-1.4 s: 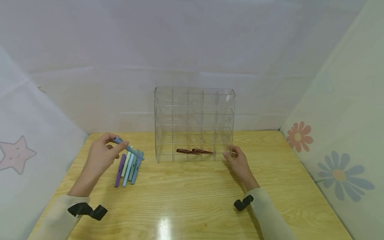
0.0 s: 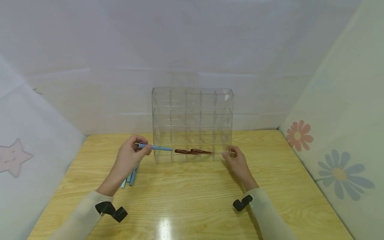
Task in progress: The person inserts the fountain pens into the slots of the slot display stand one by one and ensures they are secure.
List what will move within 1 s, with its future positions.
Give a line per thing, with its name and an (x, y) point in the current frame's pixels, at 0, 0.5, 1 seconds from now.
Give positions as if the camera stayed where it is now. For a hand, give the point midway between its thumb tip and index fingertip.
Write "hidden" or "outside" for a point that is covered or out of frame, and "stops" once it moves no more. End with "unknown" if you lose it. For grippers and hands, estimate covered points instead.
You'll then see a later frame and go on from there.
blue fountain pen: (155, 147) (161, 151) (166, 152)
left hand: (145, 144) (151, 148) (157, 150)

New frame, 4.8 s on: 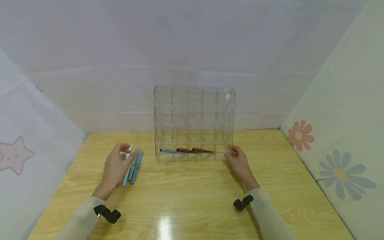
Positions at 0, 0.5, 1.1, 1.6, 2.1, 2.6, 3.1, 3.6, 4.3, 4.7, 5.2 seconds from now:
purple fountain pen: (122, 157) (122, 157) (122, 157) (122, 170) (121, 170) (116, 170) (118, 172) (117, 174) (118, 172) (120, 169) (121, 165)
left hand: (128, 149) (118, 152) (117, 157) (117, 158) (118, 158) (116, 158) (117, 157) (117, 156) (115, 154) (112, 152) (108, 149)

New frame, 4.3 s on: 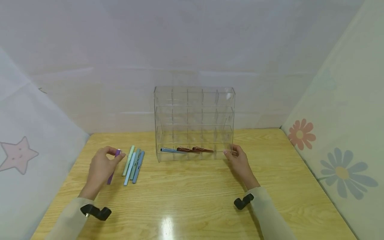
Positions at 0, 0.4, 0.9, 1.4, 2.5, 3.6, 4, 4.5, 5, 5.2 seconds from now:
purple fountain pen: (114, 167) (114, 164) (116, 160) (124, 153) (141, 149) (151, 151) (154, 151) (157, 151) stops
left hand: (117, 154) (114, 152) (110, 148) (114, 146) (127, 145) (141, 148) (145, 149) (148, 150) (151, 149) (152, 149)

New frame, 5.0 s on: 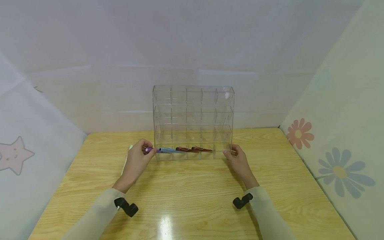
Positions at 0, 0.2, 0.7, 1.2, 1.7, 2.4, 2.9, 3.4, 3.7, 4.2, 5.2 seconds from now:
pale green fountain pen: (128, 155) (128, 155) (128, 155) (128, 155) (128, 155) (128, 155) (128, 155) (128, 155) (126, 159) (127, 158) (120, 154)
left hand: (150, 149) (151, 149) (148, 149) (142, 151) (128, 153) (120, 154) (119, 153) (121, 153) (122, 154) (121, 153) (114, 146)

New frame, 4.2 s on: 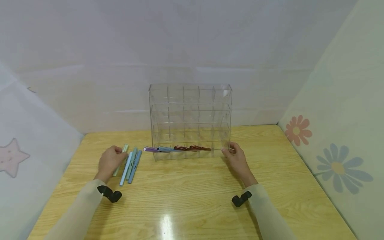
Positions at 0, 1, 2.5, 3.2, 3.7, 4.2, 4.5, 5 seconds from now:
pale green fountain pen: (121, 160) (113, 155) (124, 154) (135, 145) (156, 137) (168, 133) (175, 129) (181, 125)
left hand: (119, 153) (111, 147) (121, 139) (134, 132) (149, 131) (160, 129) (167, 125) (175, 123)

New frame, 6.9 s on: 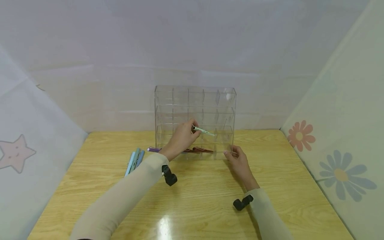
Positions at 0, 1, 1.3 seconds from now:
left hand: (195, 130) (192, 130) (180, 127)

